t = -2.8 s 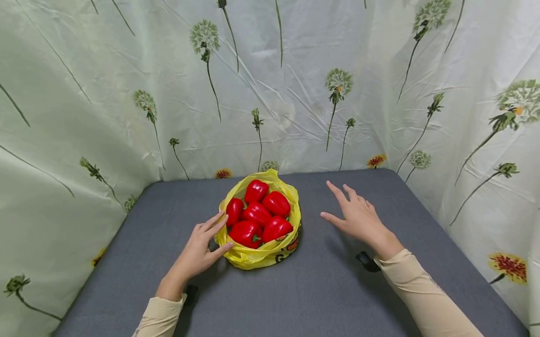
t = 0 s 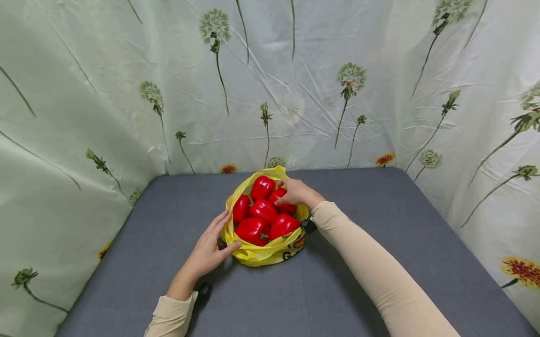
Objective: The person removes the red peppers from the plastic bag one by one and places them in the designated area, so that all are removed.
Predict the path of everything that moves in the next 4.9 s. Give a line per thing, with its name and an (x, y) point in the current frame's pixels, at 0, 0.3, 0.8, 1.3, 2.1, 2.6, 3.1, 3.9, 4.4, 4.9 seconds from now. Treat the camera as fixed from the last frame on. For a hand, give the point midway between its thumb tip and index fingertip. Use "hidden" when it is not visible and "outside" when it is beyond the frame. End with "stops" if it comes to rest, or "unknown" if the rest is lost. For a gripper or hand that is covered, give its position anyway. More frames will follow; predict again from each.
red bell pepper: (283, 200) (283, 201) (283, 199) (284, 196) (300, 188) (321, 185) (336, 190) (341, 194) stops
right hand: (274, 196) (274, 196) (276, 193) (279, 188) (297, 178) (319, 175) (334, 180) (341, 185) (340, 184) (341, 181)

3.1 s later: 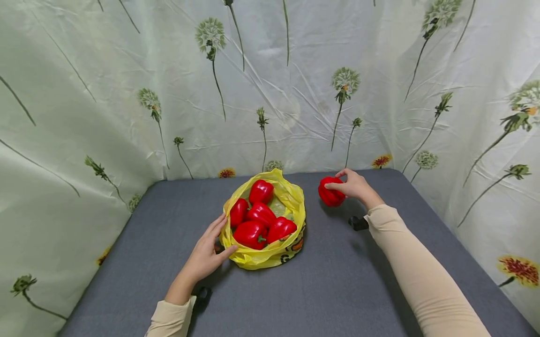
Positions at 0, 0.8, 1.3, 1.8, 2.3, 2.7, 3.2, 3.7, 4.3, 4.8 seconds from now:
right hand: (330, 182) (338, 187) (337, 186) (337, 183) (321, 175) (297, 184) (279, 201) (273, 213) (275, 221) (275, 223)

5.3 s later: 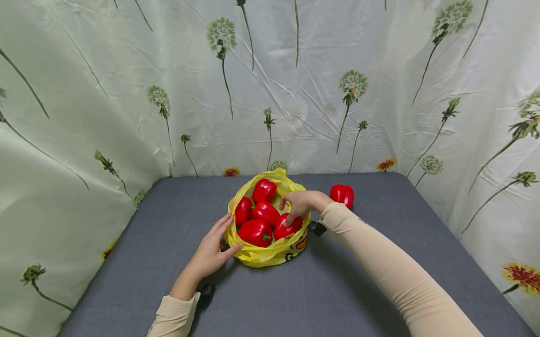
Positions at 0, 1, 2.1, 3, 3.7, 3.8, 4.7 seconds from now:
red bell pepper: (288, 226) (289, 225) (291, 222) (292, 212) (318, 198) (323, 196) (356, 188)
right hand: (281, 220) (285, 221) (285, 216) (286, 204) (314, 188) (319, 186) (355, 179)

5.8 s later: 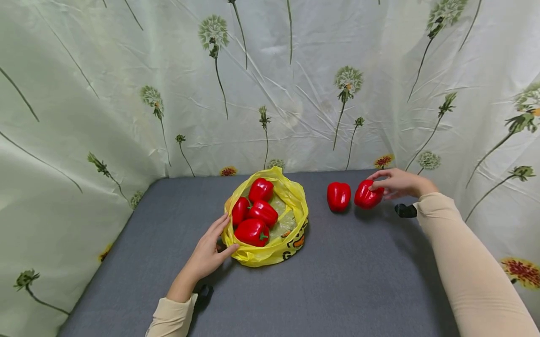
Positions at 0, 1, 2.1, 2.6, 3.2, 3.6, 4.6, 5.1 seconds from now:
right hand: (368, 185) (362, 193) (359, 188) (360, 187) (353, 178) (343, 176) (310, 179) (296, 184)

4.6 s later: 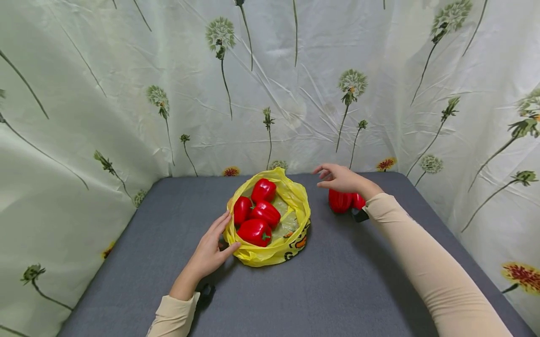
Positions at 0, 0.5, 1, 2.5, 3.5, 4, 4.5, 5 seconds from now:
right hand: (313, 180) (299, 185) (285, 187) (260, 205) (256, 209) (256, 210) (260, 210) (269, 202)

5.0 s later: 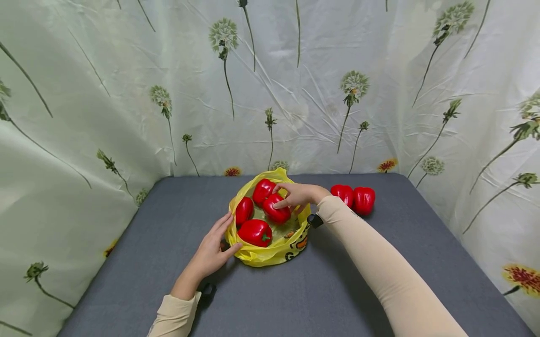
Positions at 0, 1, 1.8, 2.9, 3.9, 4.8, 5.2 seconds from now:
red bell pepper: (277, 209) (304, 193) (335, 184) (378, 189) (391, 202) (387, 203) (386, 201)
right hand: (271, 202) (302, 185) (335, 176) (386, 180) (399, 194) (392, 194) (392, 193)

